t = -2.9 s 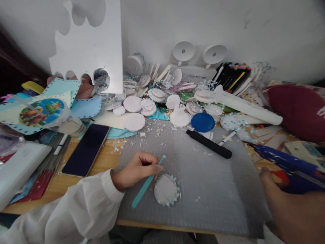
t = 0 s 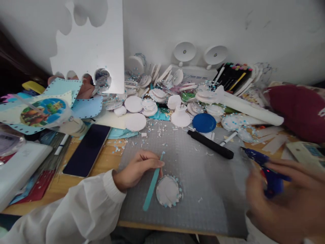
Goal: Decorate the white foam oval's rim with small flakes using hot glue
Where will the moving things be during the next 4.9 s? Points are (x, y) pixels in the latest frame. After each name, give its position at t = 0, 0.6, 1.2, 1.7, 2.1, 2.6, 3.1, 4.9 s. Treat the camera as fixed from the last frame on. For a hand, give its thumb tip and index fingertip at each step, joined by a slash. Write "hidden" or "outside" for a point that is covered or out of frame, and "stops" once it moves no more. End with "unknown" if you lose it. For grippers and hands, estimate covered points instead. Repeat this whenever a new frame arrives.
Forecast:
teal tweezers: (154, 182) (158, 180) (194, 152) (187, 157) (187, 158) (186, 158) (201, 146) (205, 147)
small blue flake: (164, 152) (159, 148) (176, 166) (174, 172) (174, 172) (173, 173) hidden hidden
left hand: (165, 163)/(162, 175) (161, 157)/(146, 166) (166, 178)/(159, 184) (167, 177)/(159, 185) (167, 177)/(159, 185) (167, 177)/(158, 184) (166, 180)/(156, 185) (187, 211)/(208, 222)
right hand: (244, 167)/(256, 166) (161, 171)/(156, 169) (189, 154)/(188, 156) (183, 159)/(183, 161) (183, 159)/(183, 161) (182, 159)/(182, 161) (191, 145)/(196, 146) (193, 143)/(197, 144)

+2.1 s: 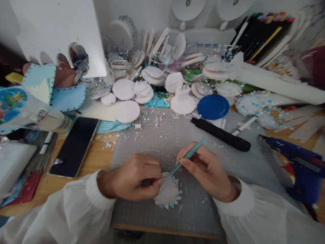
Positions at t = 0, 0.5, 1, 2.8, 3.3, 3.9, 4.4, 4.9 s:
teal tweezers: (188, 157) (186, 157) (207, 141) (212, 142) (186, 135) (141, 134) (181, 129) (200, 153)
white foam oval with flake-trimmed rim: (167, 191) (167, 191) (167, 192) (168, 192) (168, 192) (168, 192) (168, 191) (177, 196)
right hand: (182, 159)/(182, 161) (181, 158)/(181, 160) (193, 140)/(199, 141) (196, 137)/(201, 138) (171, 135)/(178, 136) (131, 139)/(133, 138) (167, 128)/(177, 130) (196, 151)/(206, 152)

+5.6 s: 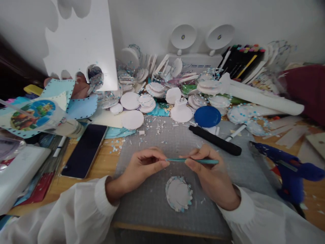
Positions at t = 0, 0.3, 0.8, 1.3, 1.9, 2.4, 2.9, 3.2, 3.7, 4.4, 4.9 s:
teal tweezers: (194, 161) (200, 158) (198, 159) (196, 161) (196, 162) (195, 164) (192, 164) (207, 155) (232, 147) hidden (222, 171)
white foam oval with flake-trimmed rim: (179, 193) (179, 193) (179, 193) (179, 193) (179, 193) (179, 193) (179, 193) (179, 193) (196, 187) (172, 165) (167, 177)
small blue flake: (167, 159) (173, 157) (172, 159) (167, 163) (168, 164) (168, 167) (168, 168) (179, 154) (189, 140) hidden (185, 135)
left hand: (168, 164)/(168, 164) (168, 164)/(169, 164) (169, 166)/(166, 167) (169, 167)/(166, 168) (169, 167)/(164, 166) (170, 168)/(161, 171) (168, 168)/(159, 172) (166, 171)/(164, 174) (173, 196)/(157, 197) (173, 189)/(169, 155) (170, 190)/(174, 173)
right hand: (187, 160)/(196, 161) (194, 156)/(201, 158) (193, 157)/(200, 159) (190, 159)/(197, 161) (188, 161)/(198, 163) (187, 164)/(196, 165) (188, 161)/(197, 163) (203, 154)/(213, 157) unknown

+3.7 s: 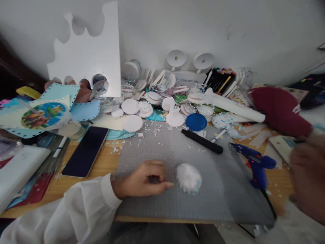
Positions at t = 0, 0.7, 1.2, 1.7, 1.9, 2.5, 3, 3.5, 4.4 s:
teal tweezers: (210, 138) (274, 88) (203, 149) (176, 172) (165, 170) (148, 175) (149, 175) (150, 182) (151, 184)
blue hot glue gun: (255, 161) (255, 161) (255, 161) (255, 161) (255, 161) (255, 161) (253, 159) (217, 146) (202, 155)
white foam oval with flake-trimmed rim: (188, 178) (168, 162) (164, 175) (171, 172) stops
small blue flake: (183, 135) (215, 78) (180, 128) (164, 152) (160, 158) (159, 151) (161, 152) (164, 159) (165, 163)
left hand: (171, 185)/(157, 187) (170, 179)/(166, 151) (167, 182)/(171, 167) (167, 180)/(171, 167) (165, 174)/(171, 176) (159, 160)/(154, 174) (161, 160)/(153, 173) (165, 167)/(154, 181) (163, 173)/(147, 179)

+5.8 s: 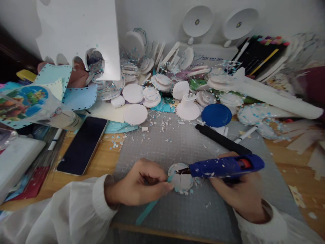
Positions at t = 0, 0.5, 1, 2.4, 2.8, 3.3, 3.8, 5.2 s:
teal tweezers: (154, 201) (155, 204) (171, 220) (219, 162) (216, 164) (212, 163) (203, 164) (212, 150)
blue hot glue gun: (227, 167) outside (299, 171) stops
white foam oval with flake-trimmed rim: (180, 178) (180, 178) (180, 178) (172, 187) (173, 186) (174, 186) (174, 185) (178, 192)
small blue flake: (174, 173) hidden hidden (190, 176) (184, 175) (185, 178) (182, 180) hidden
left hand: (172, 186)/(150, 192) (176, 186)/(160, 199) (185, 184)/(182, 204) (173, 169)/(161, 182) (173, 171)/(164, 183) (172, 174)/(163, 186) (175, 176)/(164, 188) (179, 182)/(164, 193)
right hand: (209, 167)/(215, 165) (275, 165)/(300, 175) (302, 190)/outside (212, 162)/(211, 163) (203, 165)/(205, 166) (204, 164)/(204, 164) (198, 163)/(198, 167) (211, 149)/(208, 150)

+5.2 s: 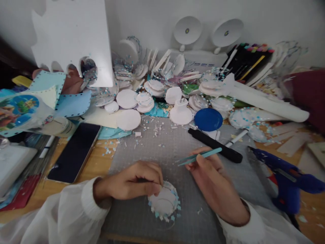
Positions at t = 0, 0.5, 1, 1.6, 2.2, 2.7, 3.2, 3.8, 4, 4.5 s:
teal tweezers: (201, 157) (204, 155) (187, 177) (186, 182) (189, 181) (211, 167) (204, 179) (185, 181) (211, 180) (198, 166)
white foam oval with flake-trimmed rim: (164, 201) (165, 220) stops
left hand: (166, 190)/(153, 201) (168, 205)/(153, 202) (162, 187)/(161, 181) (162, 191)/(156, 187) (162, 191)/(156, 189) (155, 182)/(151, 185) (156, 174)/(156, 178) (160, 170)/(159, 171) (157, 165)/(158, 166) (153, 161)/(156, 165)
right hand: (199, 156)/(197, 156) (200, 158)/(201, 153) (181, 179)/(184, 180) (179, 184)/(181, 186) (182, 183)/(182, 186) (201, 171)/(205, 172) (203, 181)/(203, 185) (191, 187)/(184, 196) (196, 176)/(196, 177) (193, 164)/(190, 169)

